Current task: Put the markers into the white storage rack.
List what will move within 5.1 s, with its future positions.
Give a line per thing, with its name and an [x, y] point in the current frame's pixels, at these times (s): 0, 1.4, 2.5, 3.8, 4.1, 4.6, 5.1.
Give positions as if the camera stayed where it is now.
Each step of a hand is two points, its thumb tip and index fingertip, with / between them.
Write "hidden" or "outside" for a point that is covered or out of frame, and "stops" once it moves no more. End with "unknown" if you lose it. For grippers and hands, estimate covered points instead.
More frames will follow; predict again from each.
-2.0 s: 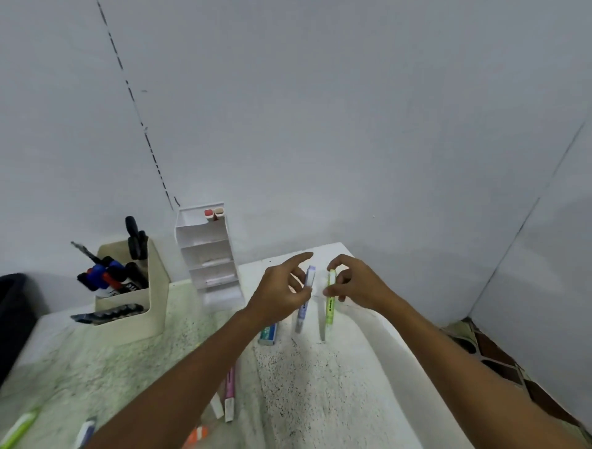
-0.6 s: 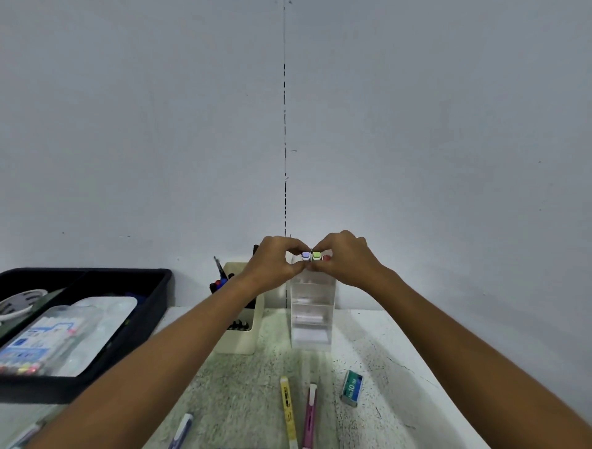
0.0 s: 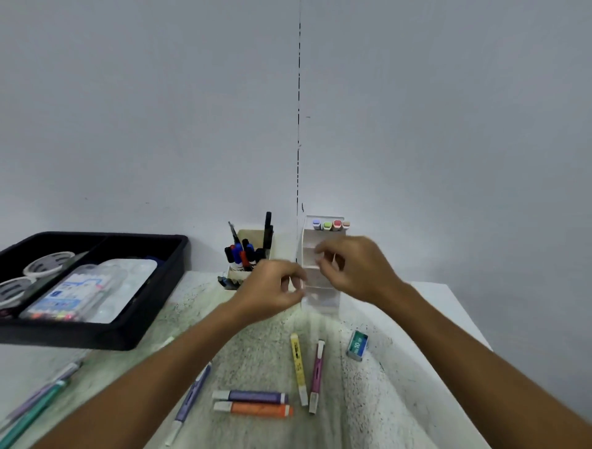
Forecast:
yellow marker: [299, 369] [310, 279] [331, 244] stops
magenta marker: [316, 375] [337, 284] [343, 245] stops
purple marker: [251, 396] [251, 396] [251, 396] [240, 399] [244, 394] [277, 328] [306, 226]
orange marker: [253, 408] [253, 408] [253, 408] [294, 387] [316, 349] [329, 299] [334, 230]
left hand: [304, 290]/[307, 279] [307, 270]/[309, 251] [326, 251]/[329, 235] [248, 415]/[259, 386] [262, 385]/[272, 360] [280, 315]/[288, 290] [304, 230]/[305, 222]
right hand: [318, 256]/[314, 254] [340, 276]/[340, 259] [345, 256]/[347, 243] [319, 384]/[319, 384] [333, 341]/[345, 342] [344, 296]/[339, 284] [335, 235]/[337, 225]

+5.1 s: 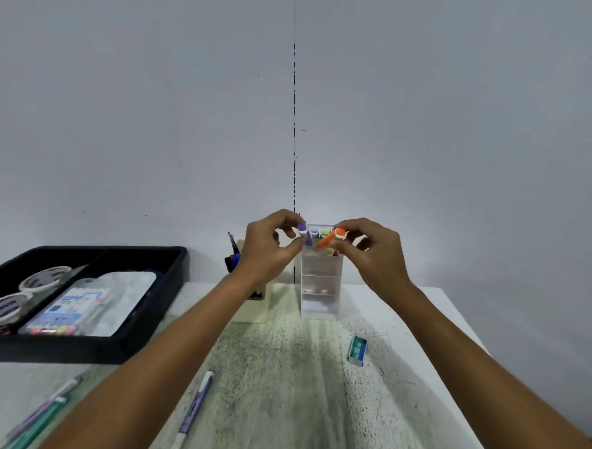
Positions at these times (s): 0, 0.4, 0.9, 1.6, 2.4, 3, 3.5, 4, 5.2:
purple marker: [305, 234] [310, 247] [312, 251] stops
orange marker: [331, 238] [325, 247] [322, 252] stops
dusky violet marker: [194, 409] [194, 409] [194, 409] [193, 403] [250, 374] [304, 274] [324, 275] [329, 273] [329, 273]
blue marker: hidden hidden hidden outside [297, 383] [347, 272] [339, 273] stops
teal marker: [37, 427] [37, 427] [37, 427] [37, 427] [37, 427] [37, 427] [37, 427] [37, 427] [67, 418]
left hand: [302, 239]/[304, 231] [309, 251]/[312, 241] [303, 265]/[305, 247] [212, 387]/[203, 379] [260, 362]/[258, 347] [311, 278]/[303, 268] [327, 278]/[324, 267] [325, 288]/[324, 268] [52, 429]/[53, 413]
right hand: [332, 243]/[334, 233] [323, 252]/[323, 243] [328, 262]/[323, 248] outside [302, 373]/[299, 360] [352, 280]/[352, 264] [341, 280]/[340, 269] [341, 285]/[342, 271] [135, 366]/[169, 356]

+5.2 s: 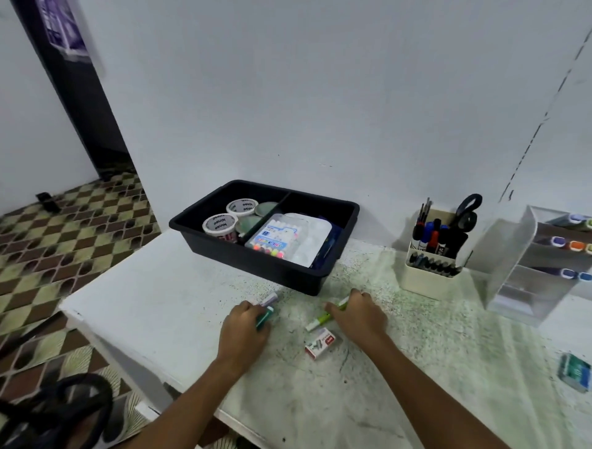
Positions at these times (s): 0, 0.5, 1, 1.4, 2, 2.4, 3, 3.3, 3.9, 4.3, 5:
teal marker: [262, 319] [273, 310] [279, 304] [340, 320] [543, 261] [539, 259] [533, 265] stops
lime green marker: [328, 315] [329, 312] [334, 309] [379, 315] outside [583, 270] [553, 270] stops
pale lilac marker: [265, 302] [265, 302] [265, 302] [265, 302] [265, 302] [265, 302] [265, 302] [265, 302] [271, 308] [276, 312] [506, 275]
left hand: [266, 326]/[265, 314] [279, 313]/[280, 301] [288, 309]/[289, 293] [356, 307]/[356, 294] [548, 270]/[567, 253] [542, 269]/[553, 250] [534, 276]/[538, 254] [512, 328]/[513, 309] [282, 309]/[280, 295] [283, 308]/[282, 305] [519, 277]/[517, 265]
right hand: [325, 301]/[346, 301] [322, 301]/[345, 299] [326, 302]/[348, 290] [376, 297]/[386, 285] outside [587, 278]/[586, 263] [563, 287]/[576, 271] [531, 323]/[533, 310] [349, 323]/[343, 304] [344, 324]/[339, 301] [558, 334]/[575, 321]

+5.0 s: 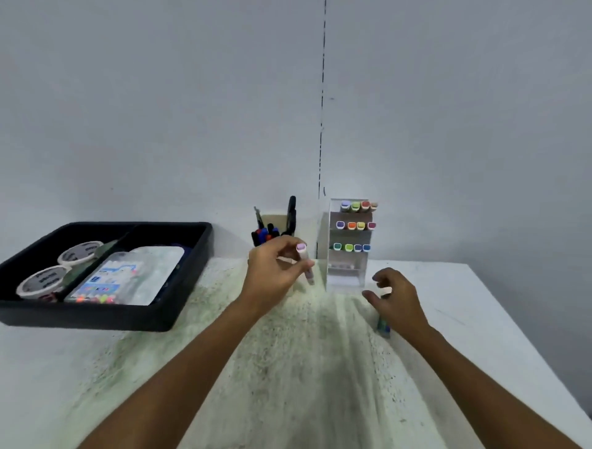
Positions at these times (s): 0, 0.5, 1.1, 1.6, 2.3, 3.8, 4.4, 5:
pale lilac marker: [305, 262] [325, 235] [329, 240] [336, 238] stops
green and blue eraser: [383, 327] [383, 327] [383, 327] [383, 327] [386, 325] [337, 304] [349, 265] [353, 261]
white and red eraser: hidden hidden hidden hidden hidden [305, 314] [343, 266] [341, 260]
left hand: [310, 262]/[306, 253] [333, 239]/[328, 232] [337, 242]/[333, 233] [342, 250]/[335, 230] [268, 349]/[259, 327] [304, 331]/[304, 311] [338, 273]/[341, 272] [338, 266]/[332, 259]
right hand: [363, 297]/[372, 283] [358, 265]/[378, 231] [350, 263]/[365, 234] [349, 262]/[363, 234] [372, 332]/[373, 314] [337, 317]/[337, 302] [354, 272]/[347, 262] [370, 269]/[366, 266]

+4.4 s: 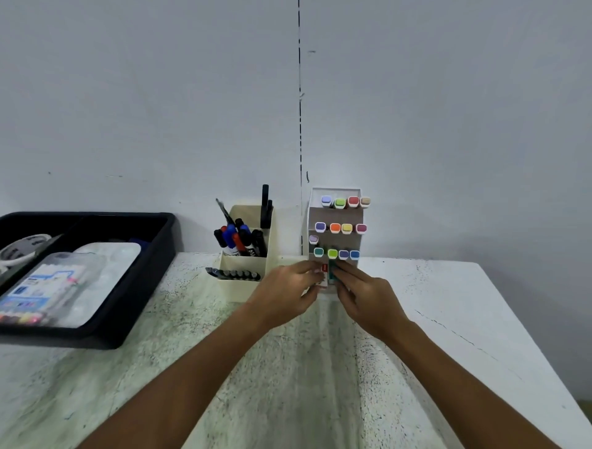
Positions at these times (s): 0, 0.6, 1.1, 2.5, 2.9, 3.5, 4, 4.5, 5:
left hand: [317, 284]/[321, 281] [315, 280]/[308, 268] [298, 202]/[310, 184] [337, 184]/[325, 216] [326, 195]/[334, 190] [322, 208]/[331, 186] [330, 231]/[330, 219] [341, 249]/[348, 230] [360, 254]/[361, 226]
right hand: [337, 282]/[330, 268] [355, 282]/[352, 275] [380, 206]/[372, 185] [367, 196]/[355, 197] [361, 203]/[352, 188] [358, 204]/[351, 187] [357, 241]/[359, 218] stops

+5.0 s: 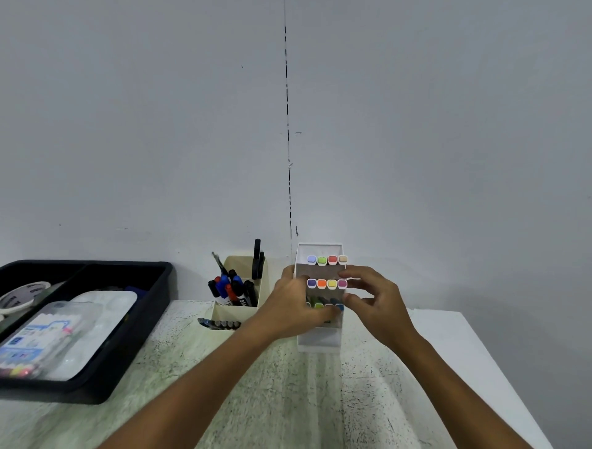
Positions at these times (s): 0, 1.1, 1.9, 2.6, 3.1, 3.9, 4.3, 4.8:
pale lilac marker: [300, 294] [300, 294] [300, 294] [300, 294] [306, 294] [331, 296] [321, 297] [315, 298]
left hand: [342, 307]/[343, 281] [319, 274]/[319, 277] [324, 277]/[318, 289] [303, 321]/[301, 298] [309, 316]/[307, 299] [319, 317]/[315, 295] [316, 309]/[326, 289] [300, 307]/[314, 288]
right hand: [342, 291]/[339, 273] [326, 283]/[341, 263] [328, 281]/[341, 267] [340, 322]/[340, 302] [334, 313]/[332, 299] [327, 311]/[334, 290] [326, 306]/[324, 290] [323, 308]/[315, 294]

